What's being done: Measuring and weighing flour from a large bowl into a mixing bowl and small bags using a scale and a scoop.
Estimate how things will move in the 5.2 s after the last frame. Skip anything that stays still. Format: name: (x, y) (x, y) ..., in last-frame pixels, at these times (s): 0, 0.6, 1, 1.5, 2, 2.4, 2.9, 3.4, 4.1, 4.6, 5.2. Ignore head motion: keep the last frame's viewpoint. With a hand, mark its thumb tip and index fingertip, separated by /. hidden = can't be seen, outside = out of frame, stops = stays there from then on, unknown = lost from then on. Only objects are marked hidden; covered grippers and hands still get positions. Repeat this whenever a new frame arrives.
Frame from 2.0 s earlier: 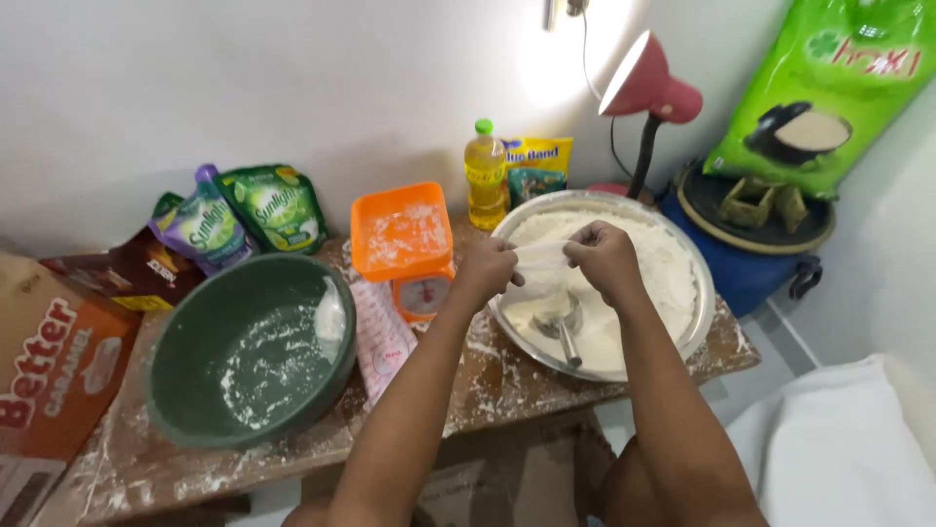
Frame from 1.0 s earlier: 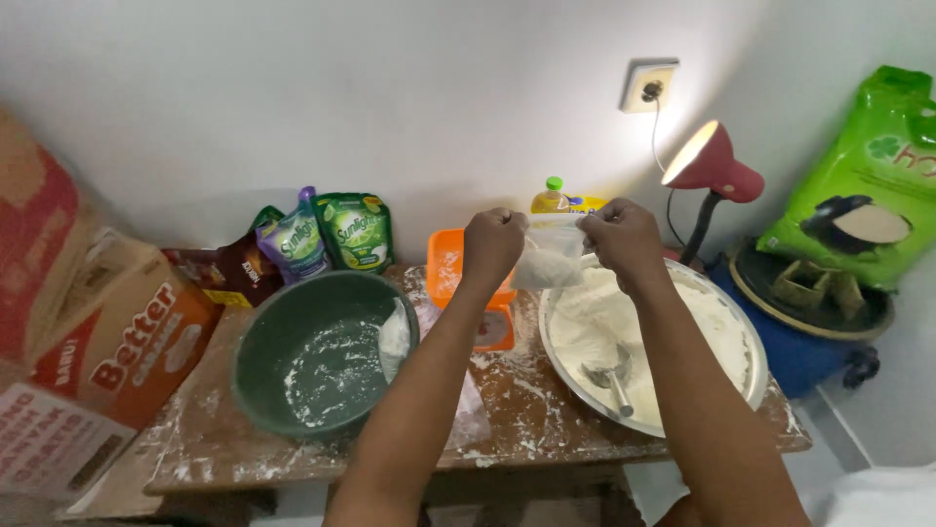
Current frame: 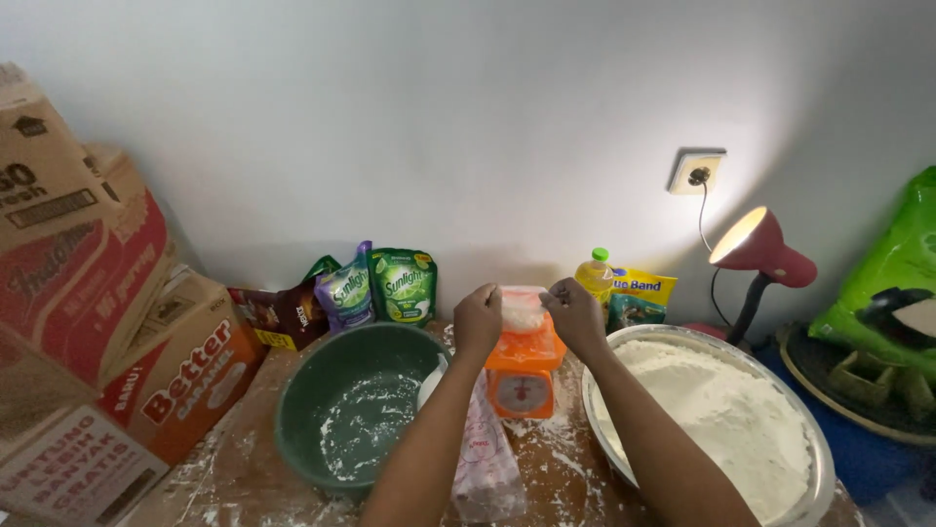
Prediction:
small clear plastic bag of flour: (522, 310) (523, 339) stops
left hand: (496, 294)/(495, 291) (498, 343)/(494, 337) (473, 384)/(467, 366) (480, 393)/(474, 383) (470, 390)/(468, 386) stops
right hand: (541, 294)/(550, 296) (546, 347)/(557, 340) (583, 372)/(588, 366) (581, 396)/(581, 389) stops

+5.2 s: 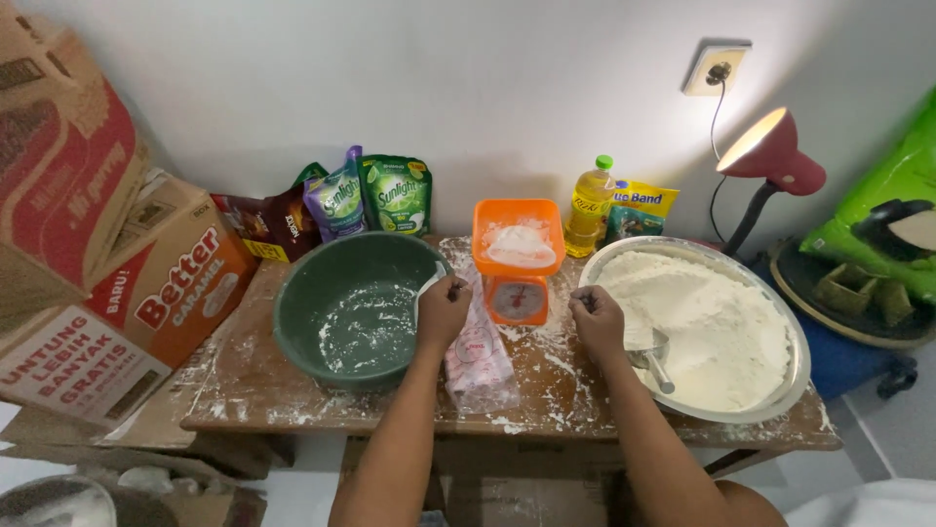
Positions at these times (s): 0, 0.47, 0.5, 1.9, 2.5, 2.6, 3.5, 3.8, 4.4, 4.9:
small clear plastic bag of flour: (519, 246) (519, 246) (519, 246) (523, 232) (571, 199) (590, 209) (644, 310) (632, 312) stops
left hand: (465, 290)/(466, 288) (466, 291)/(466, 288) (466, 292)/(466, 288) (498, 227)/(501, 237) (543, 178)/(542, 180) (562, 188)/(559, 192) (629, 282)/(619, 303) (611, 290)/(607, 306) (612, 295)/(604, 295) (613, 293)/(608, 298)
right hand: (574, 300)/(574, 294) (574, 300)/(574, 293) (574, 300)/(574, 293) (548, 217)/(546, 221) (602, 161)/(596, 163) (621, 170)/(617, 173) (649, 290)/(662, 281) (643, 307)/(650, 302) (650, 312)/(647, 322) (655, 307)/(654, 307)

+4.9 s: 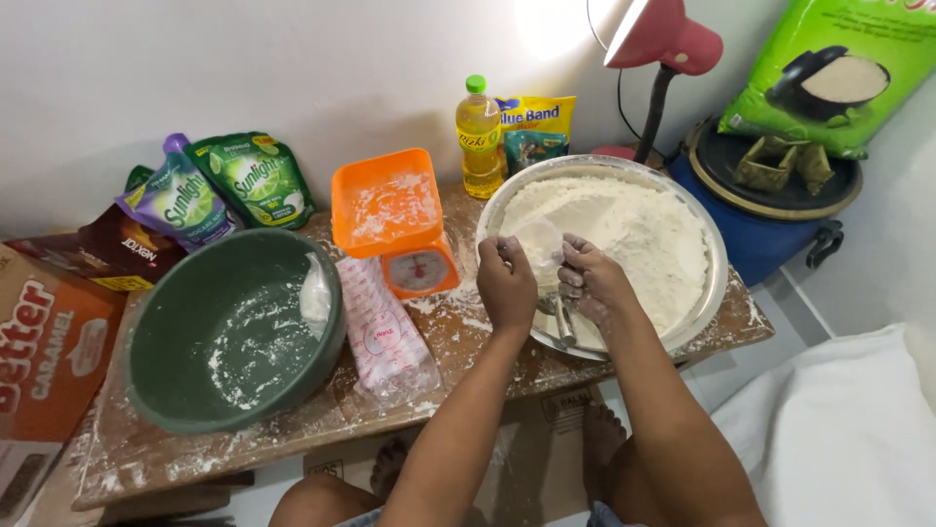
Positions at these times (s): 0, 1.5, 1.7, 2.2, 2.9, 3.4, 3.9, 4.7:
metal flour scoop: (557, 309) (557, 309) (556, 296) (579, 268) (600, 260) (639, 243) (602, 240) (572, 205)
left hand: (508, 240)/(507, 246) (486, 243)/(486, 248) (484, 243)/(484, 251) (488, 243)/(488, 247) (490, 245)/(491, 250) (499, 240)/(498, 247) (518, 240)/(518, 239) (520, 240)/(524, 240)
right hand: (562, 241)/(562, 240) (578, 365)/(560, 307) (556, 325)/(539, 297) (592, 272)/(592, 267) (628, 258)/(626, 249) (693, 237)/(690, 237) (652, 221)/(643, 225) (585, 199)/(581, 191)

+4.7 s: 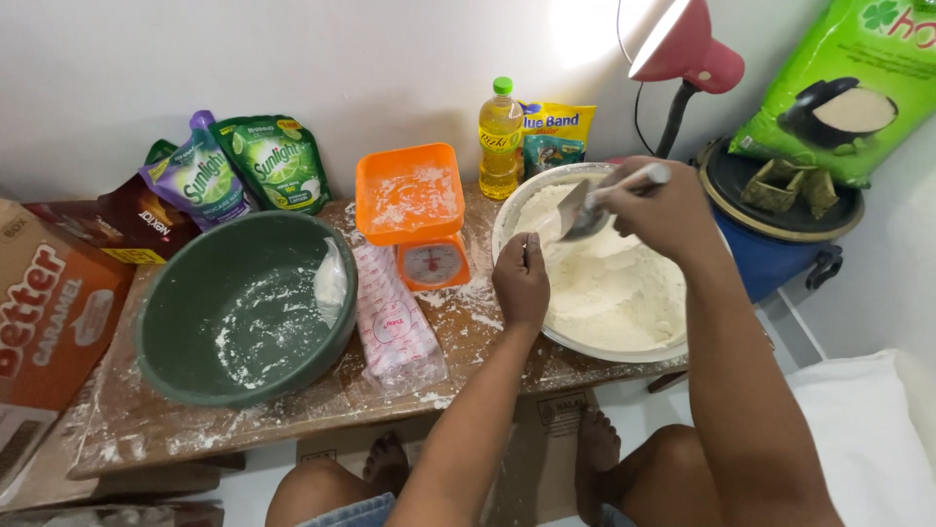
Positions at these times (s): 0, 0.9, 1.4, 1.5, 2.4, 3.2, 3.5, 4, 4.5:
metal flour scoop: (591, 206) (569, 279) (579, 277) stops
left hand: (534, 238)/(537, 239) (524, 236)/(525, 238) (528, 235)/(530, 239) (527, 234)/(529, 239) (533, 222)/(528, 220) (534, 210)/(535, 208) (534, 221)/(534, 224) (534, 218)/(527, 217) (513, 222)/(518, 218)
right hand: (605, 201)/(600, 193) (574, 303)/(572, 279) (580, 238)/(585, 219) (560, 228)/(567, 213) (568, 201)/(580, 197) (576, 207)/(580, 215) (580, 235)/(581, 242) (580, 210)/(578, 206) (571, 222)/(586, 216)

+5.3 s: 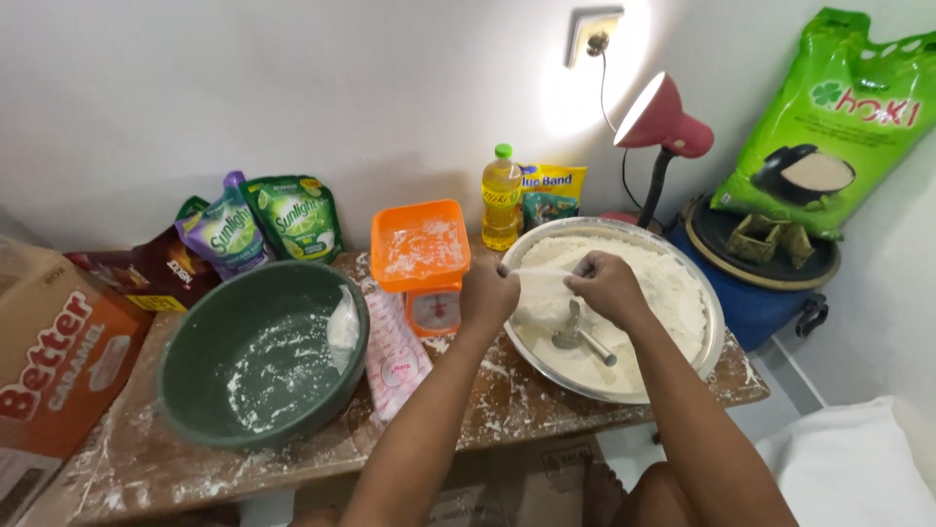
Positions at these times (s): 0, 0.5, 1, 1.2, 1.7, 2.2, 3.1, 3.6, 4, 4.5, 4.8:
small clear plastic bag of flour: (543, 296) (543, 274) (473, 239) (423, 216) (422, 235) (418, 257) stops
left hand: (513, 279)/(511, 282) (506, 254)/(506, 258) (427, 198)/(434, 201) (386, 171)/(393, 170) (388, 225)/(391, 217) (393, 273)/(383, 257) (371, 309)/(371, 309) (366, 310)/(369, 312) (364, 310)/(358, 330) (363, 312)/(361, 328) (364, 311)/(368, 313)
right hand: (567, 281)/(573, 280) (569, 251)/(577, 250) (494, 173)/(510, 177) (454, 156)/(462, 157) (447, 214)/(455, 210) (454, 258)/(464, 244) (486, 312)/(487, 303) stops

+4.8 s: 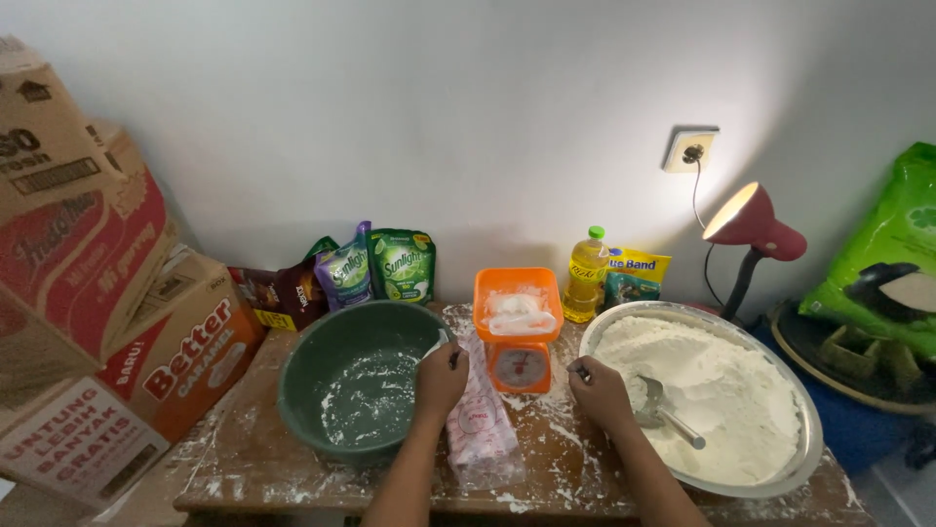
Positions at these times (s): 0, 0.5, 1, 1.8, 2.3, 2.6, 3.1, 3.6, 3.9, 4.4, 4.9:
small clear plastic bag of flour: (519, 312) (519, 312) (519, 312) (519, 312) (519, 312) (519, 312) (519, 312) (519, 312) (517, 312) (525, 303) (532, 282)
left hand: (462, 353)/(463, 356) (462, 353)/(463, 356) (462, 353)/(463, 357) (461, 351)/(464, 356) (461, 353)/(463, 357) (462, 354)/(464, 358) (463, 352)/(465, 356) (472, 350)/(468, 342) (513, 328)/(487, 311) (505, 319)/(503, 306) (506, 272)/(502, 285)
right hand: (571, 374)/(570, 368) (572, 373)/(571, 368) (573, 374)/(571, 369) (571, 375)/(572, 368) (573, 373)/(572, 368) (572, 375)/(573, 369) (573, 373)/(571, 368) (556, 344)/(573, 317) (530, 328)/(546, 306) (552, 289)/(552, 285) (556, 257)/(551, 260)

